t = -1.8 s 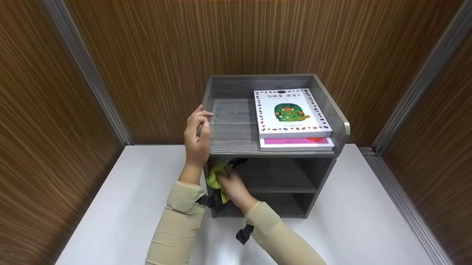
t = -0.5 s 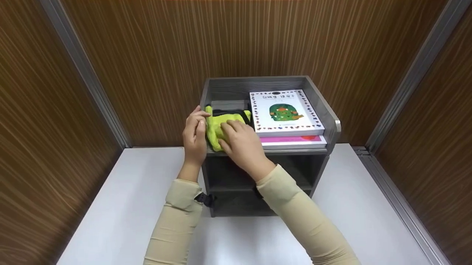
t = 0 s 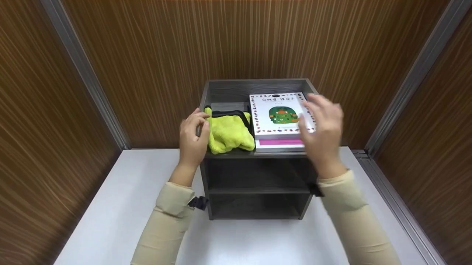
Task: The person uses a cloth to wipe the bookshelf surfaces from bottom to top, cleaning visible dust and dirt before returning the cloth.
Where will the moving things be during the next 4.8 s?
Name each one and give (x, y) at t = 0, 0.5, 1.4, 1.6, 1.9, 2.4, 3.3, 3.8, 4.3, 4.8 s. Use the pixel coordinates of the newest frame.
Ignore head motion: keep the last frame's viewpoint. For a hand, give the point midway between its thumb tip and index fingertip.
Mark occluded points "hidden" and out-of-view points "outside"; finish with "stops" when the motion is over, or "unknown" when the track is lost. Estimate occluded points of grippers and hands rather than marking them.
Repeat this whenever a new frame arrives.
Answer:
yellow-green cloth with black trim: (229, 132) (230, 129) (229, 109) (229, 112) (229, 117) (228, 130) (229, 115) (229, 116) (229, 118) (229, 127)
left hand: (212, 125) (251, 149) (251, 122) unknown
right hand: (302, 109) (331, 120) stops

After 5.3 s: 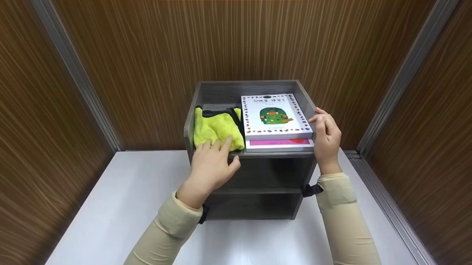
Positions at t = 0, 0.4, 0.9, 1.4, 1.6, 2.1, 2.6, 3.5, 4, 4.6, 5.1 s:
yellow-green cloth with black trim: (218, 130) (219, 125) (220, 114) (220, 109) (219, 109) (219, 116) (219, 126) (219, 128) (219, 116) stops
left hand: (238, 145) (243, 137) (244, 125) (243, 121) (242, 121) (242, 130) (243, 143) (242, 146) (243, 131) unknown

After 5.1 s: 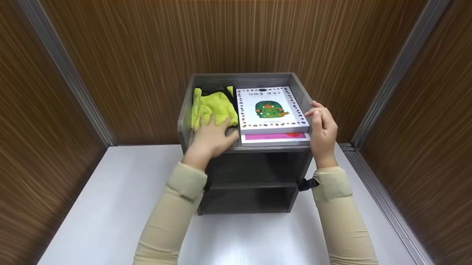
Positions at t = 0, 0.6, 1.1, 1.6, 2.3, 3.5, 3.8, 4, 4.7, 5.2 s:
yellow-green cloth with black trim: (215, 108) (213, 127) (213, 120) (214, 106) (214, 103) (212, 126) (213, 118) (214, 110) (214, 101) (214, 103)
left hand: (238, 123) (240, 150) (236, 137) (235, 119) (237, 119) (235, 146) (237, 135) (236, 127) (236, 115) (235, 117)

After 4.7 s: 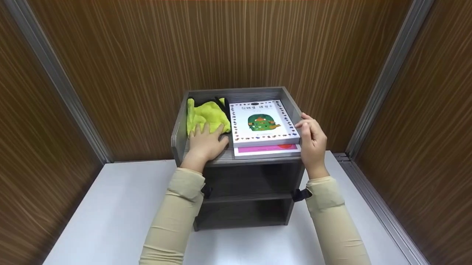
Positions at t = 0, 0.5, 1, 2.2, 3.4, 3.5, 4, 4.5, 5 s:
yellow-green cloth with black trim: (208, 116) (208, 118) (207, 127) (206, 142) (207, 121) (207, 122) (206, 134) (206, 141) (207, 132)
left hand: (229, 129) (228, 131) (228, 142) (232, 159) (229, 133) (228, 135) (229, 150) (234, 164) (232, 147)

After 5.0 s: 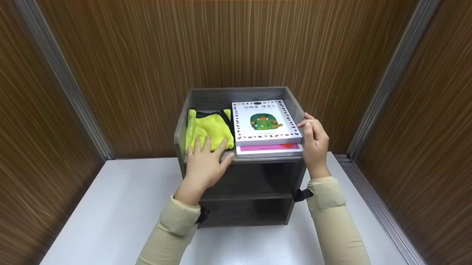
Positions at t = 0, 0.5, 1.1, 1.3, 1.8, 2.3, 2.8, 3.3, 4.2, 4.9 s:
yellow-green cloth with black trim: (209, 130) (211, 119) (211, 116) (211, 115) (209, 126) (208, 141) (209, 138) (211, 126) (208, 129) (214, 120)
left hand: (234, 145) (232, 132) (232, 129) (232, 127) (230, 142) (227, 155) (229, 144) (230, 130) (228, 135) (202, 125)

